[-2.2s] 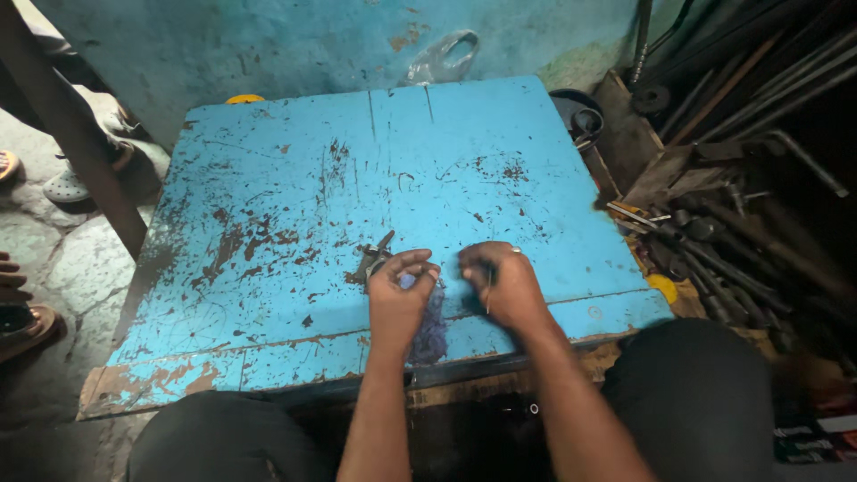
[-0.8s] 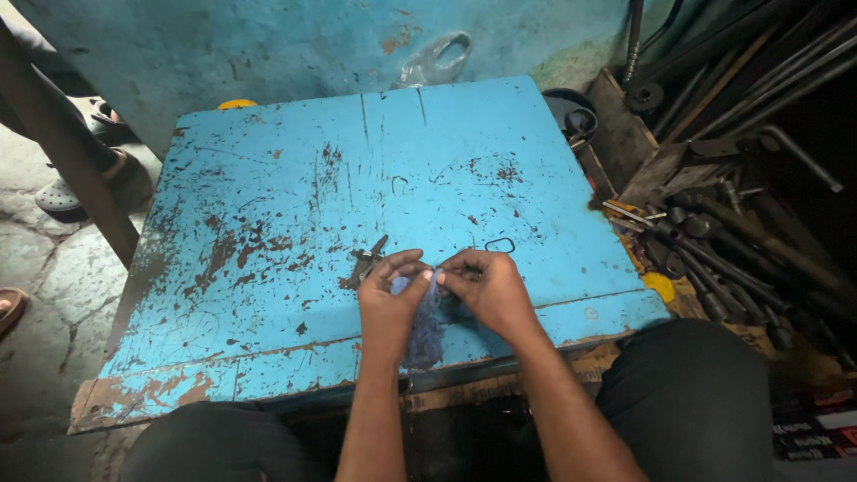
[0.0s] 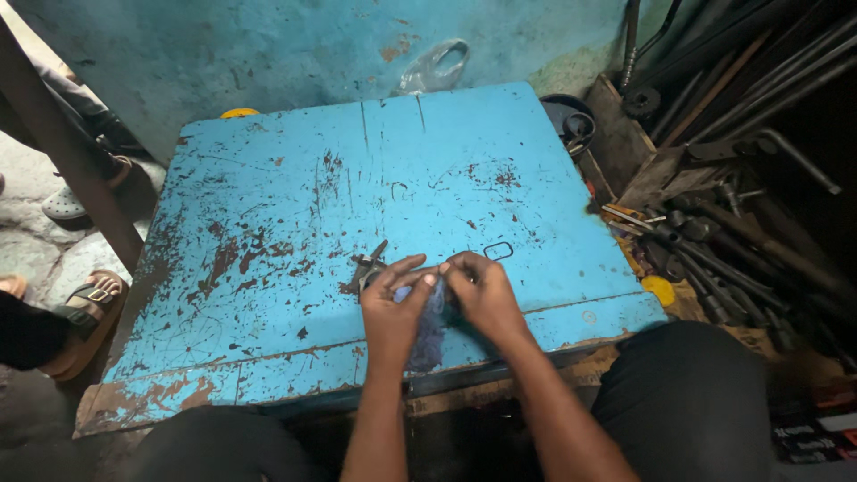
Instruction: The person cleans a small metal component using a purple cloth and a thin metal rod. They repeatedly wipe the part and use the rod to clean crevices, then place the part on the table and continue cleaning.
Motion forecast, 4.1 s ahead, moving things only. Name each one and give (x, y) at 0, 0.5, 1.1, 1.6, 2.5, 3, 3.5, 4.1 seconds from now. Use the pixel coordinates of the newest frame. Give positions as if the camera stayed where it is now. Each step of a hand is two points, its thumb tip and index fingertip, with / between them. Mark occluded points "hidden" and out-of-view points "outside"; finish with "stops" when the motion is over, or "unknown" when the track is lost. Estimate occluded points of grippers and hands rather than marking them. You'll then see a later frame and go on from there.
left hand: (432, 281)/(424, 261) (435, 281)/(430, 265) (440, 282)/(436, 268) (430, 273)/(431, 272) stops
right hand: (445, 268)/(443, 276) (443, 268)/(442, 275) (440, 263)/(444, 286) (445, 270)/(436, 274) (470, 258)/(462, 267) (472, 256)/(457, 258) (453, 271)/(452, 279) (479, 251)/(481, 256)

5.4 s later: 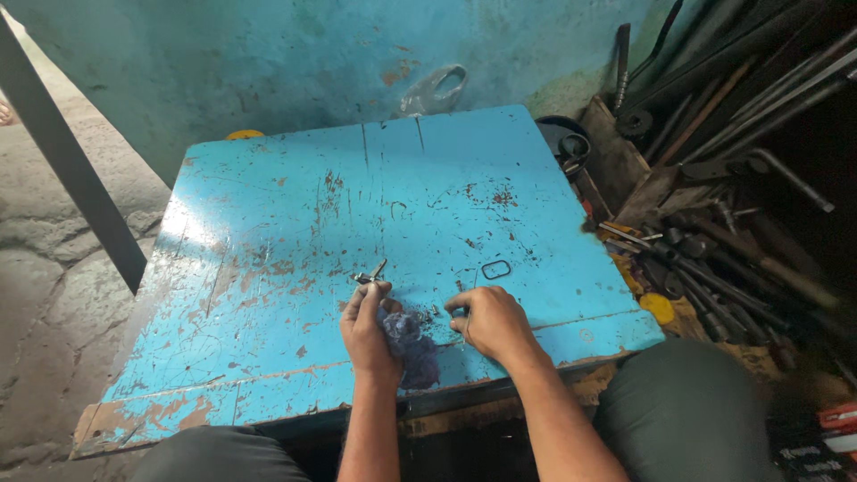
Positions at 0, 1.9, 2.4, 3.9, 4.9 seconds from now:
purple cloth: (411, 348) hidden (430, 355) (424, 357) (418, 361)
thin metal rod: (461, 289) hidden (486, 298) (473, 284) (449, 335)
tiny brass part: hidden hidden (441, 308) (424, 298) (408, 300)
left hand: (372, 288)/(385, 288) (435, 302)/(434, 297) (435, 306)/(435, 299) (418, 306)/(419, 298) (403, 300)/(403, 293)

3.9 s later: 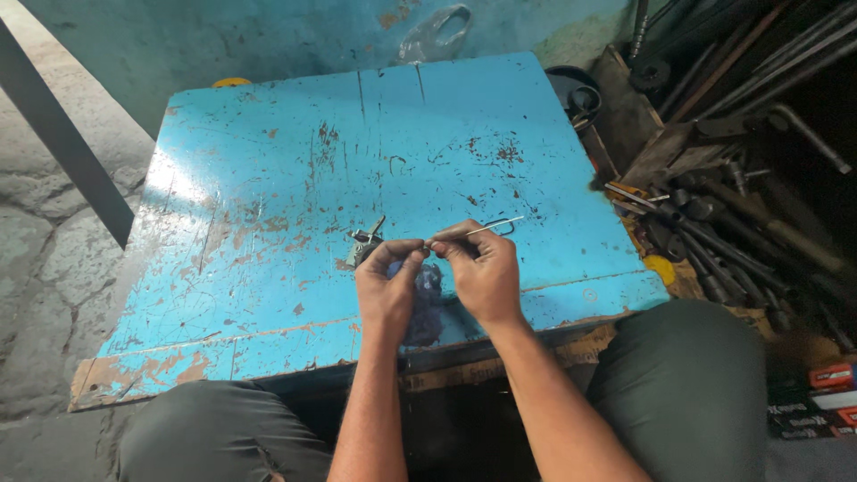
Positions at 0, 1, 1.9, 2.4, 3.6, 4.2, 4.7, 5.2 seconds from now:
thin metal rod: (478, 230) (451, 283) (466, 248) (474, 229) (493, 226) (470, 244) (477, 233) (471, 249)
tiny brass part: (426, 246) (409, 248) (415, 247) (419, 246) (446, 264) (420, 244) (419, 247) (412, 245)
left hand: (419, 254)/(420, 246) (404, 248)/(403, 242) (410, 249)/(413, 246) (416, 251)/(415, 244) (443, 267)/(444, 263) (418, 251)/(419, 245) stops
right hand: (437, 244)/(434, 240) (415, 260)/(416, 250) (430, 252)/(433, 243) (445, 236)/(454, 232) (472, 240)/(477, 237) (440, 240)/(444, 246) stops

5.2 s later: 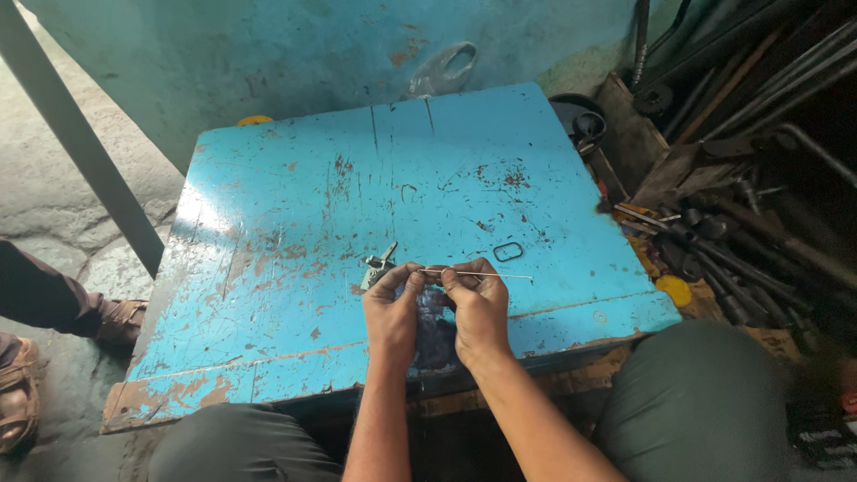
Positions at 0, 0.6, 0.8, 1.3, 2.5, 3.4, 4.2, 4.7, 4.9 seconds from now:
thin metal rod: (477, 273) (458, 265) (487, 251) (486, 254) (493, 248) (486, 257) (490, 245) (476, 269) (476, 254)
tiny brass part: (420, 270) (422, 277) (426, 269) (430, 272) hidden (430, 271) (446, 283) (443, 282) (439, 280)
left hand: (421, 275)/(422, 269) (413, 272)/(417, 271) (421, 274)/(425, 273) (429, 279)/(428, 273) (420, 275)/(421, 272) (430, 276)/(431, 275) (442, 285)/(445, 284) (434, 282)/(439, 280) (417, 272)/(427, 276)
right hand: (446, 271)/(453, 272) (431, 282)/(434, 280) (454, 259)/(458, 259) (452, 263)/(453, 263) (461, 265)/(463, 263) (452, 263)/(456, 262) (457, 268)/(462, 267) (460, 269)/(465, 267) (448, 279)/(451, 277)

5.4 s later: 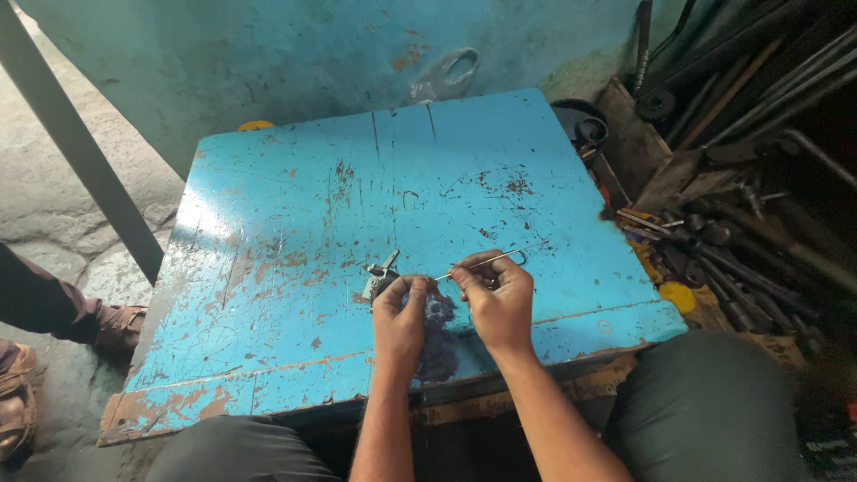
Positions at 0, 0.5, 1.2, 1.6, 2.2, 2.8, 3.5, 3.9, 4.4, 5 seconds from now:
thin metal rod: (487, 261) (490, 265) (489, 244) (473, 270) (471, 255) (480, 254) (493, 254) (482, 247) (471, 271) (498, 255)
tiny brass part: (431, 280) (432, 277) (451, 292) (444, 289) (433, 284) (439, 281) (438, 283) (442, 285) (439, 286) (433, 283)
left hand: (421, 280)/(433, 289) (423, 279)/(435, 289) (446, 292)/(450, 302) (422, 281)/(434, 294) (424, 284)/(437, 283) (433, 293)/(437, 276) (433, 288)/(438, 284) (438, 292)/(441, 288) (435, 291)/(439, 288) (427, 287)/(436, 284)
right hand: (457, 270)/(460, 268) (451, 273)/(451, 272) (460, 279)/(462, 277) (457, 287)/(460, 284) (439, 291)/(442, 289) (446, 282)/(447, 279) (453, 273)/(457, 271) (452, 277)/(454, 276) (458, 273)/(461, 274) (461, 266)/(464, 267)

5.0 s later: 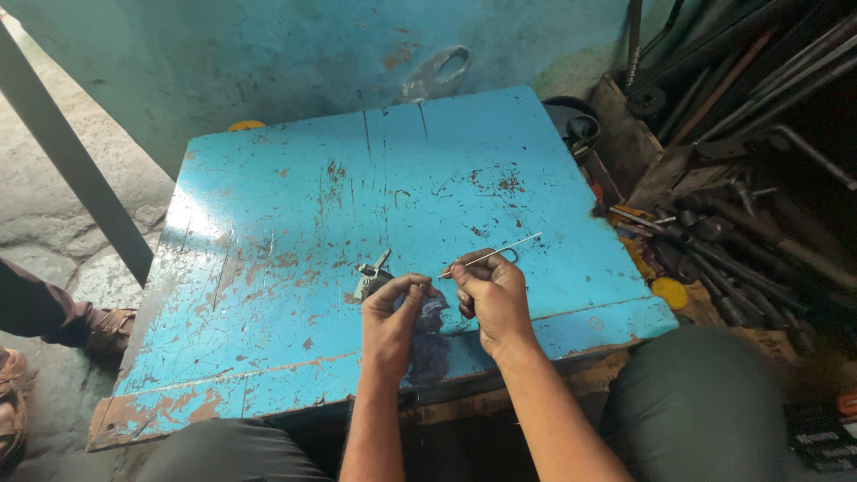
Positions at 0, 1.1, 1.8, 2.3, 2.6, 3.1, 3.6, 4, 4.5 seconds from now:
left hand: (421, 287)/(430, 284) (405, 278)/(411, 273) (421, 283)/(428, 281) (424, 283)/(431, 282) (429, 288)/(434, 284) (426, 285)/(432, 283) stops

